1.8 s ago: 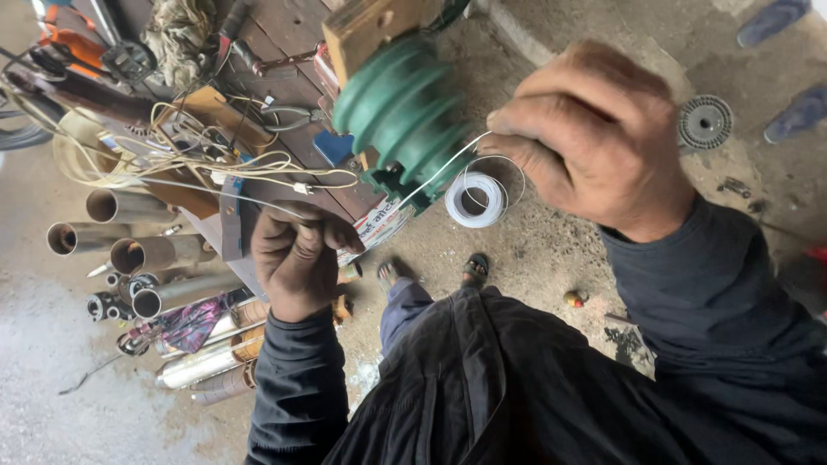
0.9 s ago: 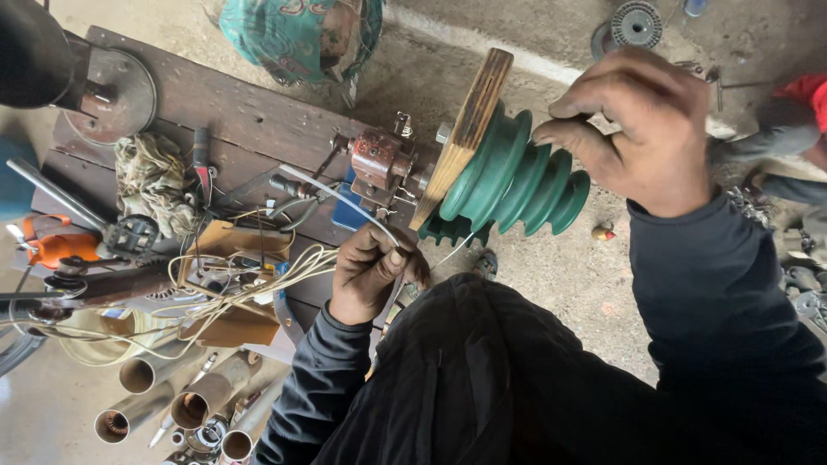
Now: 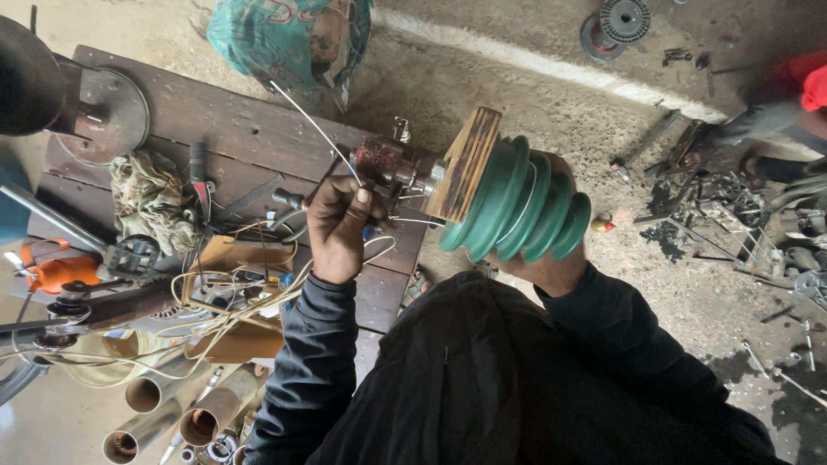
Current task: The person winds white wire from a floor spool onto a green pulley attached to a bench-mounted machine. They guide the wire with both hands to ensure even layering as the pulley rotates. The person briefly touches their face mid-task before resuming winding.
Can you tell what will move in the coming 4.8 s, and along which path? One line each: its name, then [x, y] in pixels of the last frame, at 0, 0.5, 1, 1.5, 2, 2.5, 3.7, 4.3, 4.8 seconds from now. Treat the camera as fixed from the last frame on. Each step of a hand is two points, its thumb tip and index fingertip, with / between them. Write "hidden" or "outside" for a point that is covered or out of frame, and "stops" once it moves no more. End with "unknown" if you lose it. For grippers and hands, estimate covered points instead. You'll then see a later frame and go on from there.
green stepped pulley former on wooden board: [507, 200] [548, 198] [531, 196] [508, 178] [499, 182] [527, 197] [586, 220] [508, 172] [524, 190]
white wire strand: [420, 222] [457, 198] [483, 172] [487, 176] [484, 187] [470, 195] [502, 171] [508, 157] [533, 181]
left hand: [363, 189]/[368, 190] [425, 98]/[429, 91] [481, 13]/[483, 20] [446, 71]/[467, 79] [433, 159]/[446, 165] [496, 96]/[502, 93] [470, 66]/[506, 75] [409, 69]/[408, 62] [451, 54]/[457, 65]
right hand: [471, 230]/[490, 176] [522, 218]/[542, 173] [516, 244]/[551, 160] [521, 220]/[566, 153] [532, 233]/[563, 135] [490, 240]/[537, 175] [482, 172]/[481, 172] [439, 286]/[451, 284] [522, 238]/[577, 247]

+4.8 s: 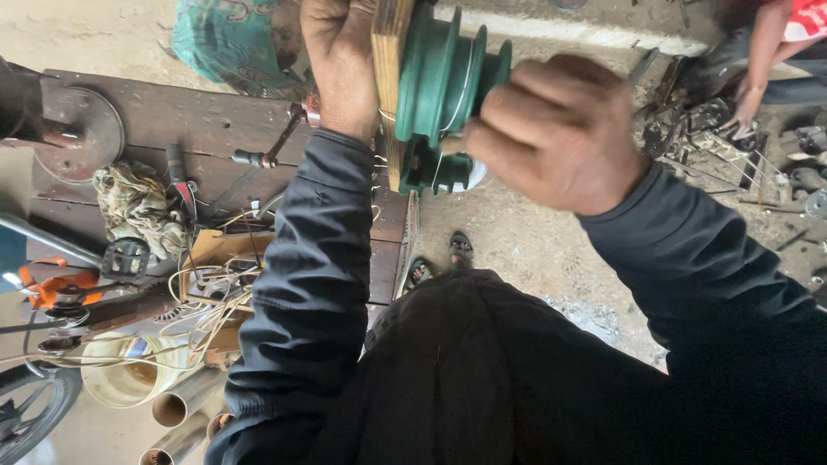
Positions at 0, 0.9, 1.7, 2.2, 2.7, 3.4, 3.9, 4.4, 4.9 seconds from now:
green stepped pulley former on wooden board: [437, 84] [441, 94] [444, 83] [427, 100] [441, 97] [433, 100] [379, 140] [410, 183] [410, 183]
white wire strand: [461, 90] [450, 105] [451, 91] [451, 102] [453, 99] [439, 109] [366, 149] [404, 220] [489, 253]
left hand: outside/[377, 1] outside/[379, 9] outside/[365, 8] [356, 20]/[359, 23] [357, 15]/[360, 16] [349, 9]/[360, 12] [271, 147]/[265, 131] [472, 182]/[461, 186] [451, 226]/[450, 222]
right hand: [452, 137]/[503, 135] [450, 136]/[445, 124] [453, 178]/[474, 186] [436, 135]/[462, 115] [489, 28]/[482, 28] [446, 127]/[442, 123] [433, 154]/[426, 155] [440, 183]/[442, 185] [414, 140]/[415, 141]

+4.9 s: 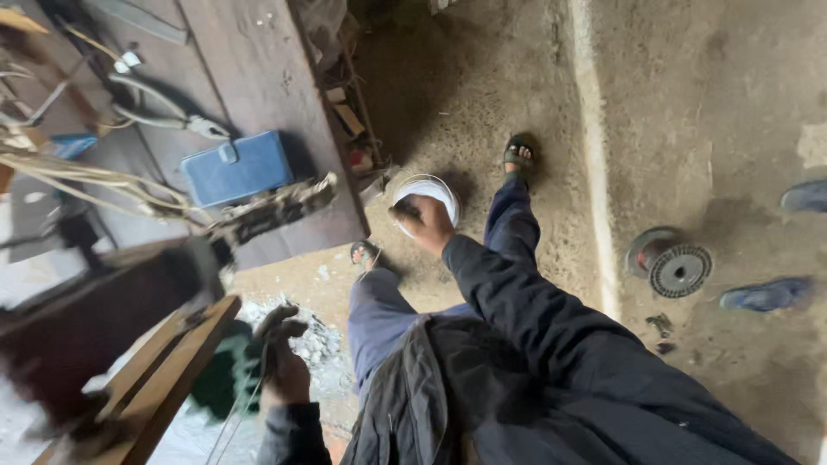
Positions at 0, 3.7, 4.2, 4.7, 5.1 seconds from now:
white wire strand: [246, 403] [381, 259] [384, 262] [387, 265] [389, 268]
plastic bottle with yellow cap: hidden [447, 182] [419, 236] [426, 233] [427, 216]
left hand: [274, 330]/[289, 316] [292, 322]/[291, 315] unknown
right hand: [383, 214]/[387, 210] [438, 194]/[439, 160] [422, 238]/[402, 216] [429, 242]/[408, 213] [422, 249]/[410, 217]

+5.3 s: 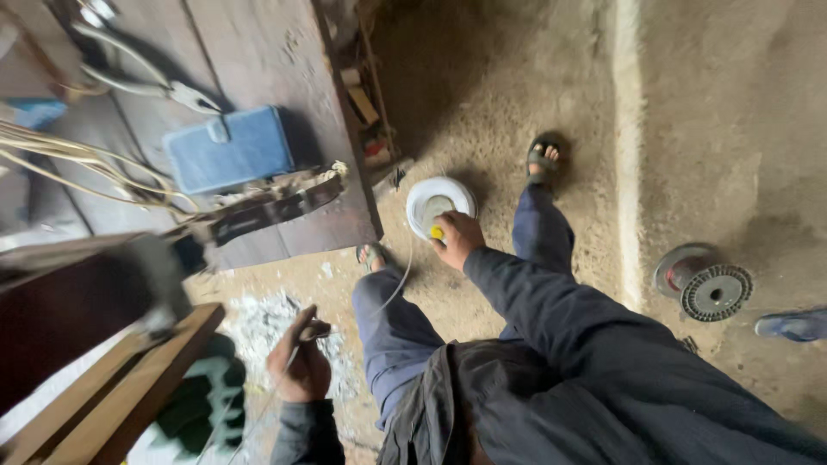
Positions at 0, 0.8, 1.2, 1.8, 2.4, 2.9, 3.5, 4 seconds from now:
green stepped pulley former on wooden board: [194, 394] [194, 394] [194, 394] outside [225, 452] [286, 443] outside outside
white wire strand: [390, 297] [215, 265] [275, 327] [319, 299] [363, 251] [404, 294] outside hidden
plastic bottle with yellow cap: [438, 222] hidden hidden hidden hidden outside stops
left hand: [305, 323]/[311, 308] [368, 342]/[364, 319] outside unknown
right hand: [424, 239]/[427, 215] [312, 392]/[300, 376] [355, 359]/[359, 338] [366, 362]/[362, 348] [338, 324]/[339, 313] [278, 309]/[292, 297] outside unknown

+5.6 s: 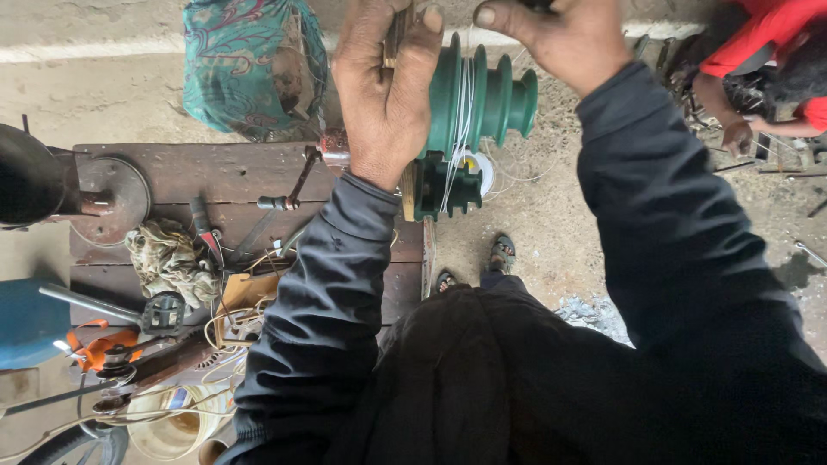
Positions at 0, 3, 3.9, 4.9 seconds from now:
green stepped pulley former on wooden board: [463, 103] [512, 90] [472, 104] [462, 105]
white wire strand: [463, 110] [527, 106] [484, 110] [472, 115]
left hand: [432, 20]/[429, 7] [421, 327]/[449, 309] [428, 238]/[432, 210] [416, 241]/[420, 216]
right hand: [491, 29]/[498, 26] [513, 51]/[517, 36] [452, 190]/[451, 196] unknown

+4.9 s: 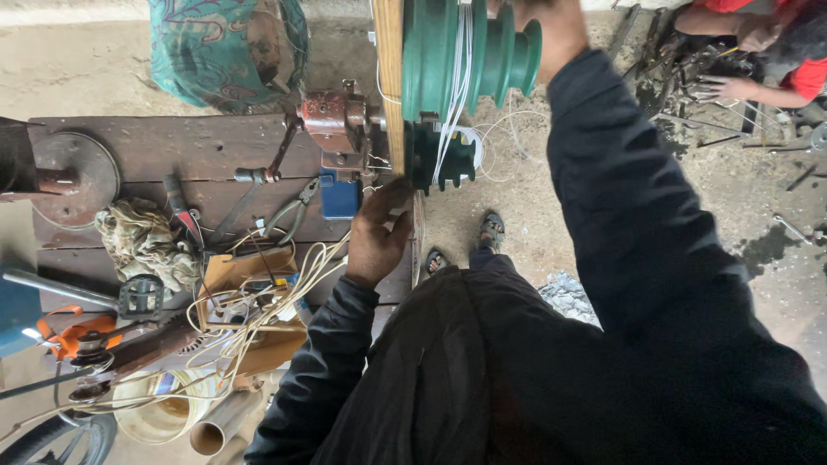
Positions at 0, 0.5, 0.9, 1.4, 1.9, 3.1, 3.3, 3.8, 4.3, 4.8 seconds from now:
green stepped pulley former on wooden board: [452, 71] [450, 85] [445, 89] [454, 76] [448, 76] [442, 75] [438, 81] stops
white wire strand: [463, 82] [456, 85] [449, 91] [460, 75] [453, 76] [448, 75] [444, 81] [448, 80] [446, 82] [443, 90]
left hand: [407, 215]/[411, 189] [409, 219]/[416, 193] [414, 218]/[420, 197] [407, 225]/[417, 204] [410, 228]/[418, 209] stops

